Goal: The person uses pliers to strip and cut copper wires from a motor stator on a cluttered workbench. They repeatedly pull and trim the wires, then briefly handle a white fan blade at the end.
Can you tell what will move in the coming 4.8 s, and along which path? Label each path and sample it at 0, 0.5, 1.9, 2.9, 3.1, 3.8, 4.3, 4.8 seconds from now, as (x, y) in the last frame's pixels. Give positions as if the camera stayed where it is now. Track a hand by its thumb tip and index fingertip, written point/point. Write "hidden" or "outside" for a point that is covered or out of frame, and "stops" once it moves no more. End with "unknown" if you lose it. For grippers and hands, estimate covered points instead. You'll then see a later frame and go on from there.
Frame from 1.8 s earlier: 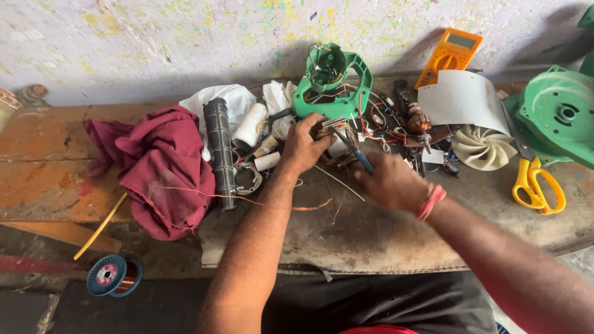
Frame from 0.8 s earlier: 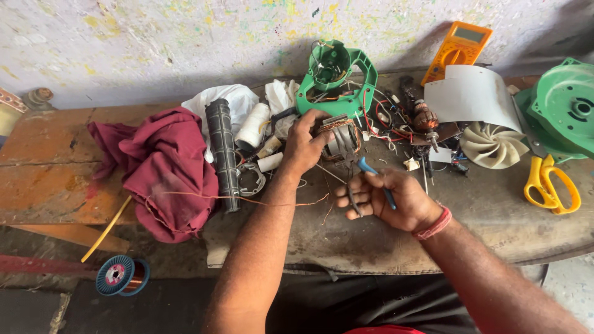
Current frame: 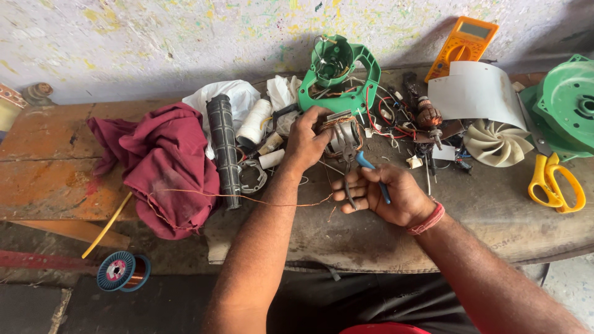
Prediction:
blue-handled pliers: (355, 162) (355, 161) (365, 152) (359, 160) (357, 158) (359, 147) (362, 141) (353, 151)
right hand: (366, 165)/(350, 178) (366, 164)/(351, 177) (388, 168)/(369, 180) (369, 180)/(356, 186) (366, 175)/(354, 182) (358, 164)/(370, 164) (383, 156)/(395, 152) (357, 176)/(369, 166)

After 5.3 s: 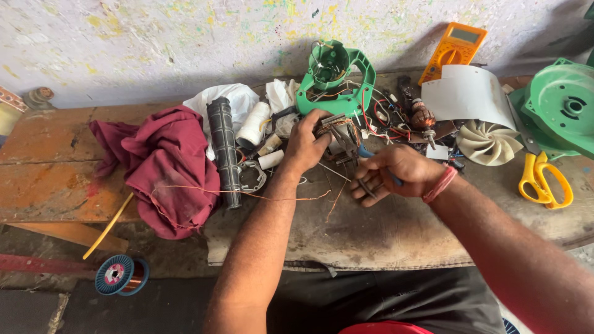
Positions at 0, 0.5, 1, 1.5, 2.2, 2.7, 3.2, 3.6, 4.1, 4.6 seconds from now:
blue-handled pliers: (358, 154) (354, 143) (361, 146) (360, 145) (350, 138) (351, 138) (352, 135) (352, 132) (367, 138) (368, 145)
left hand: (334, 134)/(330, 115) (333, 134)/(331, 114) (332, 134)/(330, 115) (322, 126)/(321, 119) (323, 125)/(322, 121) (321, 122)/(319, 118) (321, 129)/(320, 117) (330, 133)/(320, 114) (332, 135)/(326, 113) (330, 118)/(328, 118)
right hand: (367, 160)/(357, 177) (366, 160)/(375, 155) (371, 162)/(378, 164) (363, 162)/(372, 158) (352, 159)/(362, 149) (351, 157)/(361, 148) (350, 155)/(363, 145) (351, 153)/(363, 143) (381, 161)/(379, 144) (372, 164)/(381, 155)

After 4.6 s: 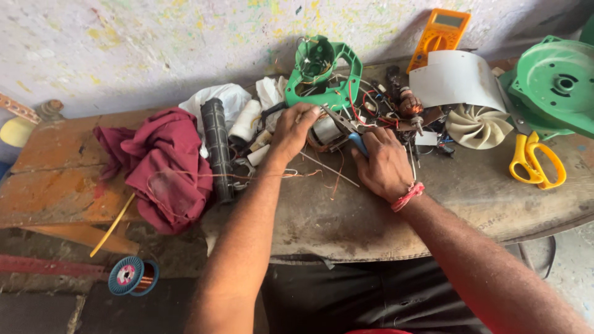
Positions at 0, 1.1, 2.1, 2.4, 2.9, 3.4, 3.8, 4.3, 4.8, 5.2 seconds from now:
blue-handled pliers: (350, 133) (394, 105) (359, 155) (342, 147) (332, 145) (323, 151) (334, 141) (325, 149) (330, 149) (341, 157)
motor stator with copper windings: (326, 128) (328, 117) (318, 121) (317, 119) (316, 117) (306, 119) (310, 114) (311, 117) (305, 117) (312, 117)
long copper wire strand: (232, 175) (288, 135) (312, 176) (312, 176) (312, 176) (297, 145) (305, 152) (306, 156) (304, 152) (302, 148)
left hand: (315, 111)/(315, 111) (320, 108)/(314, 109) (306, 108)/(303, 123) (305, 108)/(301, 121) (298, 107)/(300, 125) (287, 109)/(300, 111) (291, 112)/(299, 117) (290, 112)/(300, 117) (285, 111)/(292, 114) (295, 114)/(302, 120)
right hand: (355, 151)/(363, 142) (384, 123)/(387, 124) (374, 171)/(376, 154) (355, 167)/(356, 158) (334, 160)/(345, 146) (337, 145)/(339, 170) (339, 157)/(343, 144) (328, 165)/(340, 160) (340, 154)/(343, 165) (347, 177)/(359, 174)

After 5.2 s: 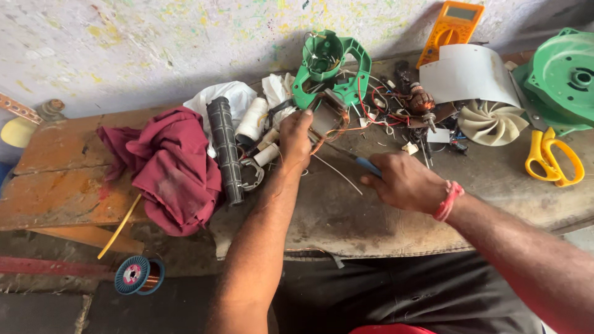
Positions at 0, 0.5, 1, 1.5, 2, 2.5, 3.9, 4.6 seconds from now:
blue-handled pliers: (357, 159) (367, 168) (363, 150) (355, 152) (355, 163) (433, 167) (385, 168) (359, 106)
long copper wire strand: (316, 148) (326, 162) (321, 157) (318, 153) (315, 149) (335, 156) (315, 152) (319, 150)
left hand: (307, 113)/(315, 118) (318, 114)/(325, 125) (315, 114)/(323, 121) (310, 111)/(316, 117) (310, 110)/(317, 115) (320, 114)/(326, 120) (312, 112)/(320, 116) (306, 110)/(315, 115)
right hand: (363, 180)/(376, 176) (387, 196)/(385, 175) (371, 169)/(379, 157) (360, 160)/(368, 174) (364, 184)/(376, 191) (434, 190)/(450, 179) (394, 185)/(401, 172) (372, 125)/(369, 102)

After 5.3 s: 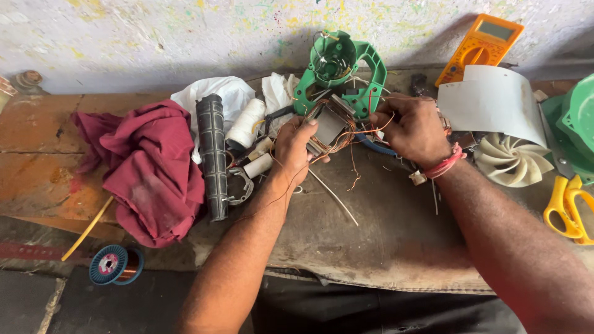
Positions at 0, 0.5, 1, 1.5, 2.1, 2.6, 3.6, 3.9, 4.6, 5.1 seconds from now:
long copper wire strand: (320, 156) (327, 153) (314, 148) (296, 145) (277, 134) (290, 144) (274, 136) (269, 136) (264, 139) (272, 147)
left hand: (312, 122)/(321, 124) (315, 119)/(324, 128) (316, 119)/(321, 127) (303, 115)/(312, 120) (298, 115)/(306, 118) (306, 114)/(315, 119) (307, 116)/(314, 119) (303, 117)/(314, 118) (299, 115)/(304, 115) (299, 113)/(306, 119)
right hand: (375, 118)/(381, 119) (361, 126)/(359, 121) (342, 149)/(360, 125) (347, 158)/(352, 161) (351, 152)/(346, 150) (330, 153)/(351, 134) (366, 126)/(358, 134) (366, 131)/(359, 113) (341, 167)/(341, 167) (357, 177)/(369, 173)

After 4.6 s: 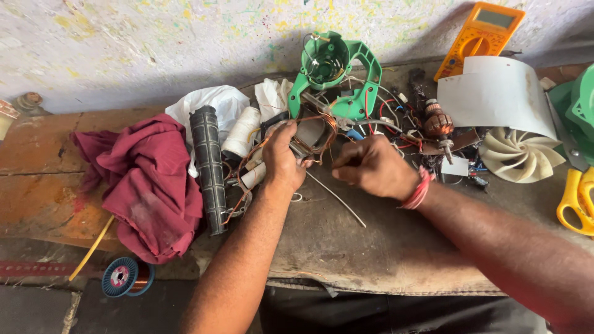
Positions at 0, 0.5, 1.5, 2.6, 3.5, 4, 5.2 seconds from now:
motor stator with copper windings: (312, 129) (316, 125) (318, 127) (321, 132) (327, 132) (327, 135) (336, 134)
long copper wire strand: (258, 148) (266, 157) (271, 160) (265, 178) (271, 179) (272, 180) (273, 172)
left hand: (292, 122)/(298, 121) (292, 120)/(299, 126) (293, 122)/(298, 125) (299, 121)/(304, 125) (320, 130)/(314, 130) (321, 130)/(311, 129) (311, 125)/(312, 126)
right hand: (338, 175)/(338, 175) (353, 186)/(366, 180) (341, 165)/(339, 163) (352, 170)/(343, 167) (366, 129)/(353, 120) (346, 154)/(358, 160) (338, 143)/(349, 112)

